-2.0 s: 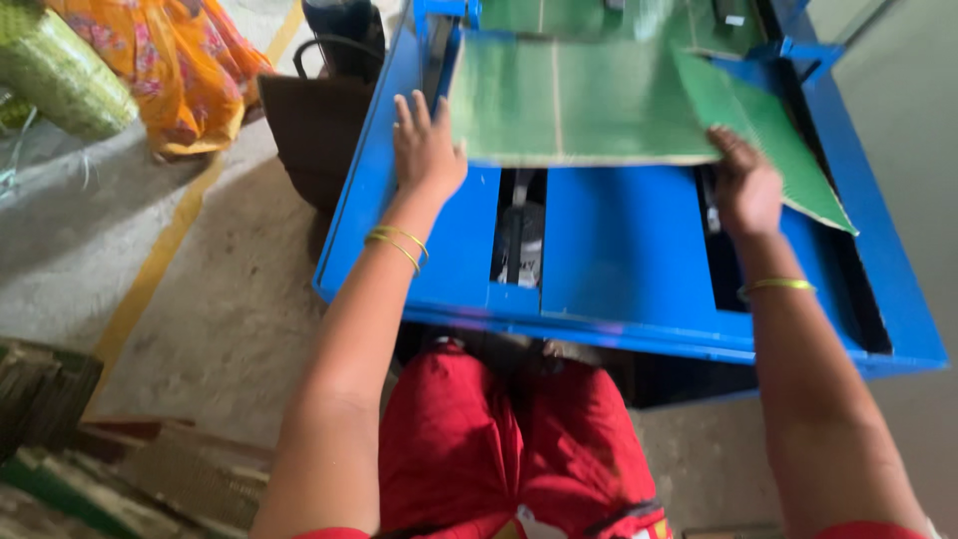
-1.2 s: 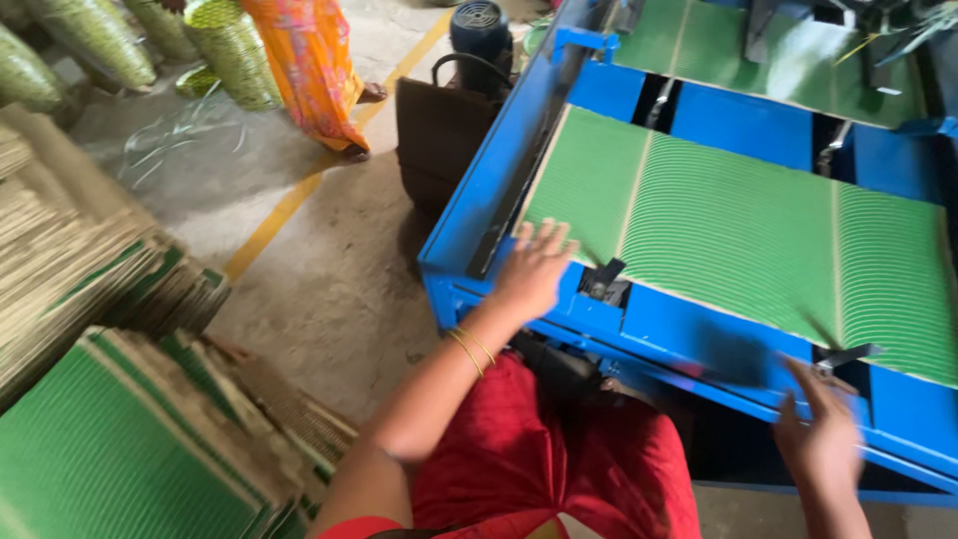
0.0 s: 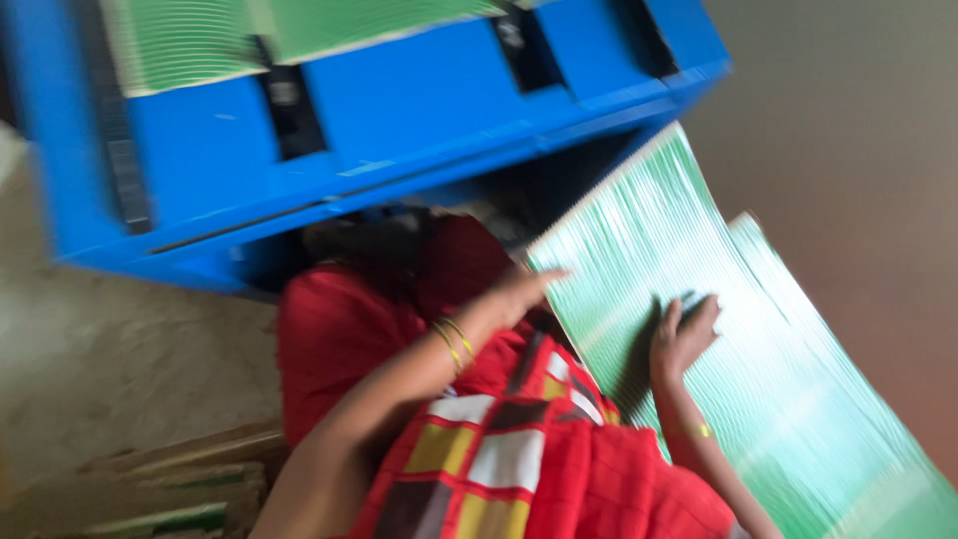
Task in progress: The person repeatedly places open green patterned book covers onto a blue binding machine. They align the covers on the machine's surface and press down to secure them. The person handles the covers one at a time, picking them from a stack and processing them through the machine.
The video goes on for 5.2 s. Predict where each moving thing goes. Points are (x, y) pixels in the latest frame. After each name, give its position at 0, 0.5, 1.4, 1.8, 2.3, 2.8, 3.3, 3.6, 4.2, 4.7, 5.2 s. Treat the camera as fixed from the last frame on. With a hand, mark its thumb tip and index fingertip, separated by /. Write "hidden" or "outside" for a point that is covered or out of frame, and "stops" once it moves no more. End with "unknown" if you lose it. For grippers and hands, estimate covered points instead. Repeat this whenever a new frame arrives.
green leaf-patterned sheet: (733, 367) (555, 112) (353, 157) (350, 139) (344, 131) (317, 119) (306, 77) outside outside (361, 5) (361, 5)
green leaf-patterned sheet: (778, 277) (778, 277) (778, 277) (778, 277) (778, 277) (778, 277) (778, 277) (778, 277) (778, 277) (778, 277) (777, 385)
left hand: (570, 271)/(574, 263) (379, 208)/(390, 187) (135, 326)/(112, 280) (130, 324)/(109, 254) (166, 324)/(125, 263) (156, 324)/(109, 259) (147, 258)/(86, 188) (170, 99)/(109, 44) (234, 129)/(229, 115) (510, 249)/(521, 226) (585, 304)/(586, 288)
right hand: (674, 303)/(711, 296) (549, 282)/(578, 202) (548, 215)/(512, 188) (580, 210)/(545, 174) (602, 207)/(569, 169) (606, 198)/(575, 158) (601, 152)/(574, 119) (577, 44)/(548, 9) (469, 105)/(436, 57) (758, 289)/(805, 270) (724, 330)/(768, 337)

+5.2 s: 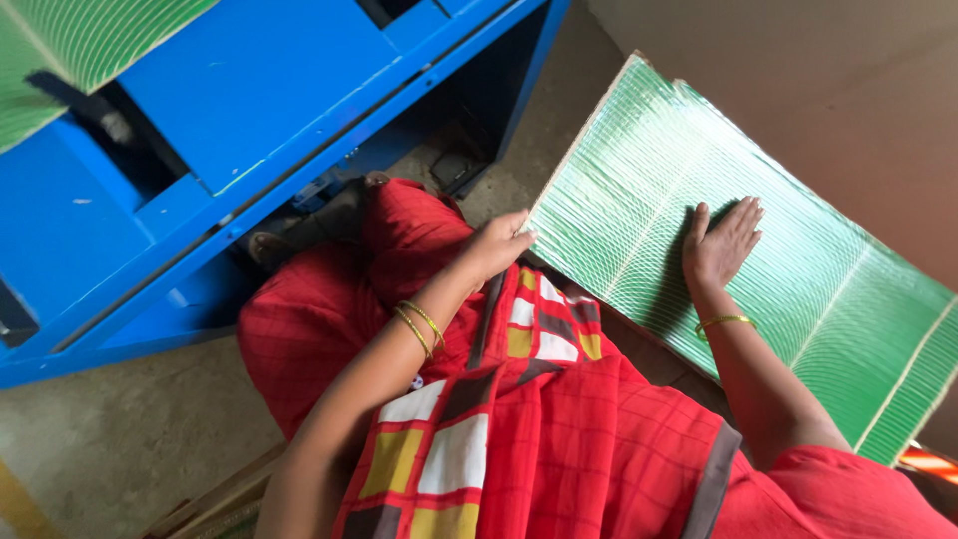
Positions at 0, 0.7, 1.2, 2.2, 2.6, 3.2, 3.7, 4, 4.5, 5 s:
green leaf-patterned sheet: (756, 255) (384, 231) outside hidden hidden hidden outside outside outside outside
left hand: (537, 230)/(537, 211) (392, 236)/(406, 202) (70, 417)/(81, 371) (93, 406)/(92, 364) (102, 397)/(97, 348) outside (17, 107)/(0, 76) (93, 156)/(80, 152) (24, 224)/(34, 201) unknown
right hand: (701, 207)/(753, 199) (558, 261)/(601, 141) (485, 128)/(458, 97) (487, 155)/(408, 94) (495, 143)/(414, 78) outside outside outside (405, 88)/(344, 58) (427, 191)/(390, 157)

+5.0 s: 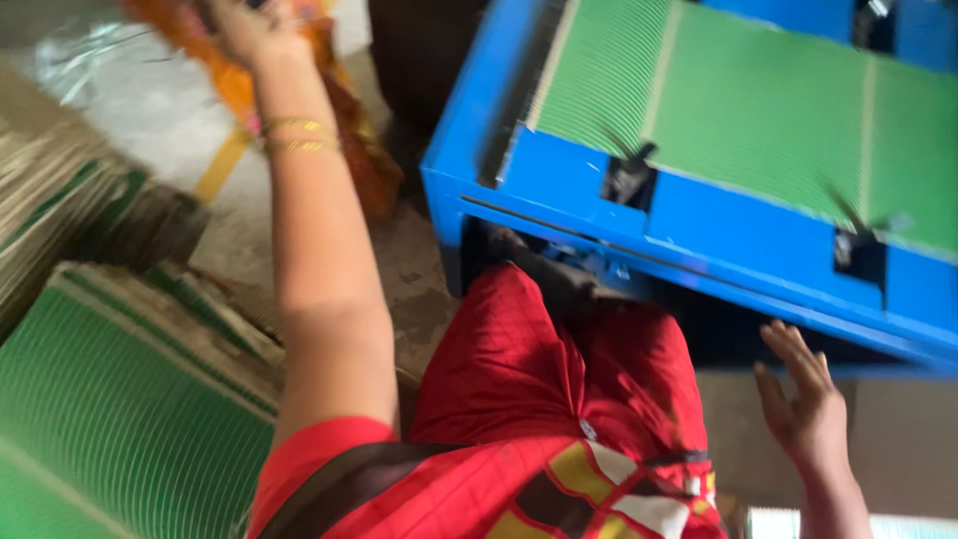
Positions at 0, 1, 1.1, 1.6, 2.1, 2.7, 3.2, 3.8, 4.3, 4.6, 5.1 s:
green leaf-patterned sheet: (838, 527) (838, 527) (838, 527) (838, 527) (838, 527) outside outside (831, 80) (786, 104) (826, 165) (826, 165)
right hand: (757, 367)/(764, 328) outside outside outside outside outside outside (888, 172)/(876, 148) (817, 218)/(811, 215) (825, 305)/(824, 260) outside

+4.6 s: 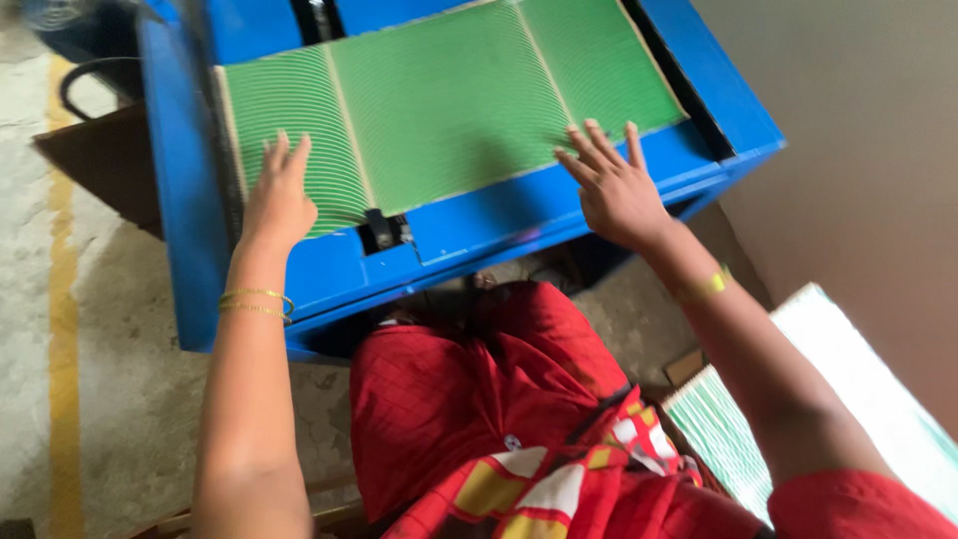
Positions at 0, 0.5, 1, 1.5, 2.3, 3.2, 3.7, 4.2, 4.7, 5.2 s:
green leaf-patterned sheet: (831, 419) (855, 451) (834, 413) (648, 256) (441, 302) (440, 293) (443, 261) (409, 70) (420, 43) (483, 128)
left hand: (301, 190)/(311, 134) (617, 327)/(621, 307) (636, 349)/(634, 343) (388, 330)/(401, 305) (276, 371)/(283, 331) (292, 424)/(245, 335) (313, 395)/(265, 320) (272, 155)/(229, 125) (303, 172)/(300, 146) (339, 207)/(341, 166)
right hand: (596, 192)/(568, 157) (820, 415)/(875, 420) (730, 367)/(773, 351) (600, 371)/(616, 302) (668, 278)/(634, 227) (678, 273)/(646, 223) (693, 259)/(662, 209) (623, 77)/(608, 36) (519, 89)/(502, 66) (563, 243)/(567, 203)

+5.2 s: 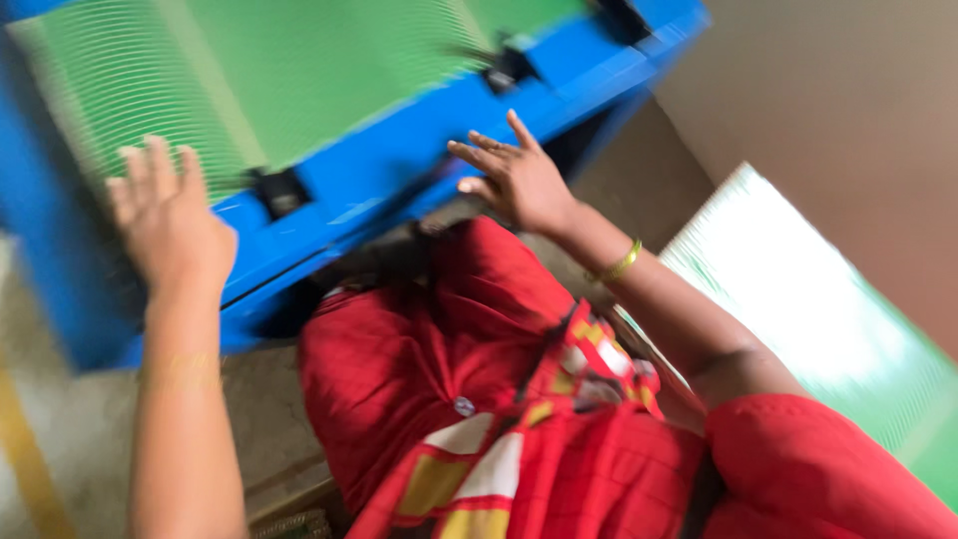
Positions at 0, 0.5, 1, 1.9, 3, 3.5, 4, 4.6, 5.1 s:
green leaf-patterned sheet: (808, 329) (800, 327) (751, 280) (217, 302) (41, 408) outside outside outside (231, 20)
left hand: (205, 205)/(191, 156) (581, 283)/(575, 251) (553, 278)/(561, 261) (187, 401)/(177, 364) (170, 400)/(143, 353) (183, 449)/(107, 372) (102, 362)/(30, 276) (136, 151)/(124, 106) (178, 236)/(164, 197)
right hand: (469, 192)/(464, 147) (798, 312)/(850, 315) (689, 272)/(725, 252) (562, 200)/(520, 150) (570, 202)/(539, 167) (564, 186)/(536, 167) (562, 87)/(529, 59) outside (441, 134)/(416, 117)

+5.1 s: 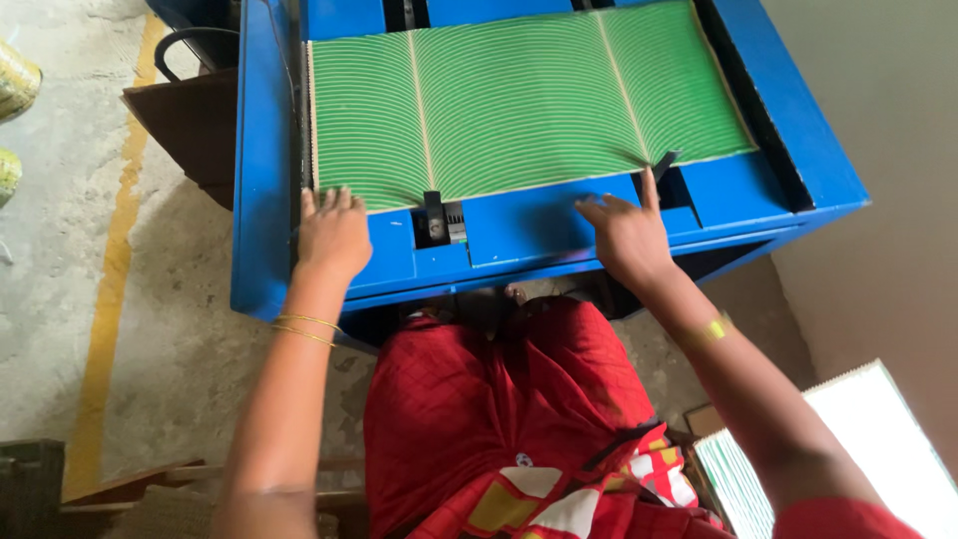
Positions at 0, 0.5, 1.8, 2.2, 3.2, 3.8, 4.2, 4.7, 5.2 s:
green leaf-patterned sheet: (524, 105) (480, 54) (480, 54) (480, 54) hidden hidden hidden hidden hidden
green leaf-patterned sheet: (838, 457) (838, 457) (719, 282) (629, 280) (549, 270) (539, 259) (535, 192) (521, 53) (511, 101)
left hand: (359, 224)/(362, 191) (675, 404)/(680, 388) (432, 351)/(452, 345) (363, 368)/(380, 338) (350, 360)/(351, 326) (343, 411)/(303, 322) (353, 328)/(314, 251) (352, 136)/(349, 111) (354, 194)/(362, 171)
right hand: (598, 224)/(581, 203) (915, 527)/outside (635, 432)/(665, 350) (712, 367)/(684, 312) (723, 336)/(707, 303) (721, 310)/(718, 281) (742, 283)/(721, 223) (603, 79)/(573, 48) (580, 175)/(557, 138)

